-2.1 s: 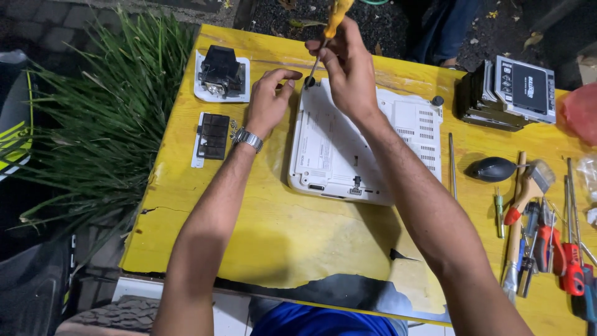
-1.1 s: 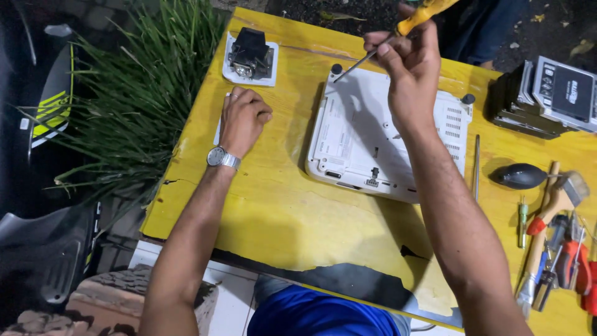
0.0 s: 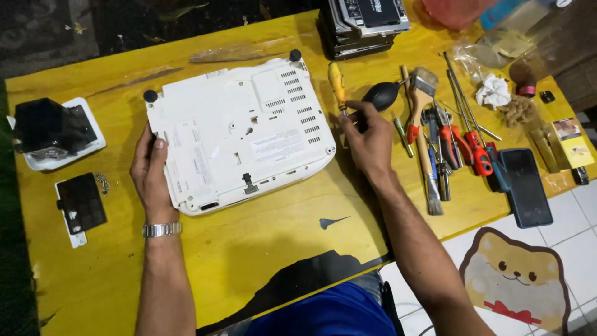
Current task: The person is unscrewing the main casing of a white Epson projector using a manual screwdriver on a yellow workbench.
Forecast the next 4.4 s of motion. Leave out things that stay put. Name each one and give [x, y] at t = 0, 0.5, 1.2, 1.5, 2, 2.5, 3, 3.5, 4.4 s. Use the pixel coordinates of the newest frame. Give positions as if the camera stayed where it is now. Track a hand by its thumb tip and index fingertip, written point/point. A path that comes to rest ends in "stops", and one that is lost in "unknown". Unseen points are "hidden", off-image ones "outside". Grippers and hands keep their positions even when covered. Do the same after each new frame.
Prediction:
white Epson projector: [240, 133] [244, 135] [241, 134] [229, 115] [234, 98] [238, 132] [243, 139] [243, 144] [241, 143]
yellow-handled screwdriver: [342, 105] [333, 109] [322, 107] stops
left hand: [162, 140]/[151, 123] [159, 142]/[151, 127] [164, 112]/[157, 120] [87, 106]/[103, 86] [7, 151]/[70, 119] [64, 137]/[114, 139] [142, 147]/[133, 117] [144, 152]/[134, 130] [167, 155]/[141, 128]
right hand: [339, 119]/[345, 103] [336, 125]/[338, 115] [290, 121]/[308, 121] [296, 123]/[316, 97] [307, 119]/[308, 87] [328, 151]/[309, 110] [329, 122]/[317, 100] [322, 113]/[312, 99] [345, 111]/[321, 106]

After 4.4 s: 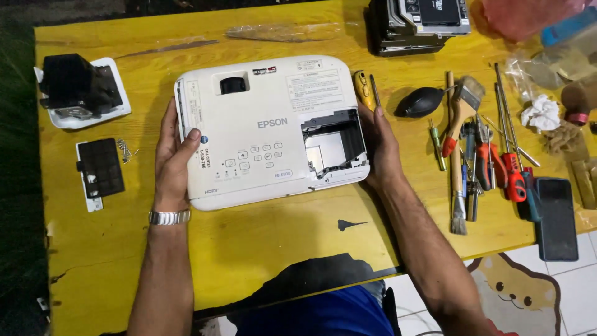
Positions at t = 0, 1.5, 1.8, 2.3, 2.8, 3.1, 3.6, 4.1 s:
white Epson projector: [271, 130] [258, 119] [260, 120] stops
yellow-handled screwdriver: [369, 106] [369, 106] [376, 110] [388, 103] [408, 124] [384, 126] [368, 115] [379, 126]
left hand: [197, 132]/[173, 99] [185, 123]/[165, 87] [186, 123]/[165, 88] [183, 123]/[164, 92] [181, 125]/[164, 96] stops
right hand: [388, 114]/[360, 104] [370, 108]/[347, 90] [374, 115]/[378, 101] [385, 117]/[391, 101] [402, 133]/[437, 102] [387, 134]/[407, 103] [359, 115]/[392, 80] [378, 120]/[407, 89]

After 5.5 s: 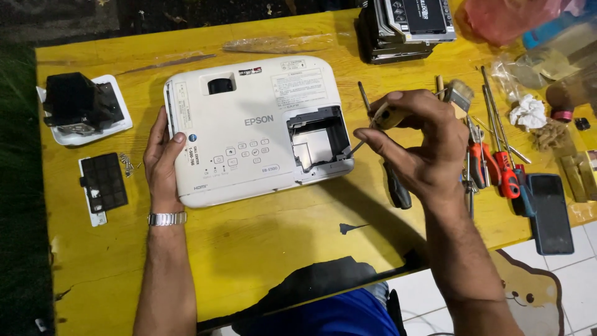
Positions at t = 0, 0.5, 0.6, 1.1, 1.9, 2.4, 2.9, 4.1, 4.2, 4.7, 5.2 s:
yellow-handled screwdriver: [375, 127] [374, 141] [372, 137] [371, 130] [379, 128] [376, 133] [376, 136] [386, 128] [383, 129] [404, 127] [432, 129]
left hand: [182, 137]/[163, 111] [212, 140]/[191, 109] [296, 157]/[297, 121] [353, 149]/[354, 143] [352, 153]/[354, 149] [353, 156]/[352, 149] [350, 158]/[351, 151] [352, 159]/[351, 151] [350, 159]/[349, 155] [354, 168]/[353, 153] [351, 162]/[353, 153]
right hand: [359, 135]/[396, 100] [397, 135]/[398, 107] [406, 122]/[395, 93] [357, 143]/[367, 133] [367, 142]/[377, 132] [358, 147]/[369, 136] [363, 148]/[375, 138] [367, 142]/[367, 135] [362, 142]/[365, 135] [380, 140]/[381, 123] [401, 138]/[407, 120]

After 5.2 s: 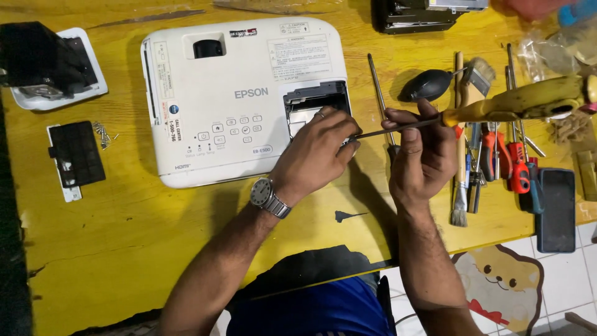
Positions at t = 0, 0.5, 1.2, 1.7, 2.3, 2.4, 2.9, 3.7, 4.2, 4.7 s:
yellow-handled screwdriver: [450, 118] [470, 121] [375, 85] [363, 93] [366, 89] [366, 91] [370, 88] stops
small metal screw: [347, 140] [321, 124] [269, 90] hidden hidden hidden hidden hidden hidden hidden
left hand: [352, 148]/[355, 138] [333, 113]/[334, 112] [261, 82]/[270, 76] [222, 88]/[227, 78] [95, 151]/[90, 139] [98, 147]/[98, 136] [110, 141]/[110, 123] [156, 119]/[143, 95] [157, 85]/[138, 71] [166, 90]/[144, 78]
right hand: [413, 126]/[422, 104] [431, 121]/[437, 112] [370, 103]/[378, 96] [363, 113]/[370, 105] [361, 112]/[356, 99] [357, 112]/[354, 100] [340, 113]/[344, 90] [329, 101]/[348, 72] [334, 66]/[346, 46] [344, 63]/[348, 45]

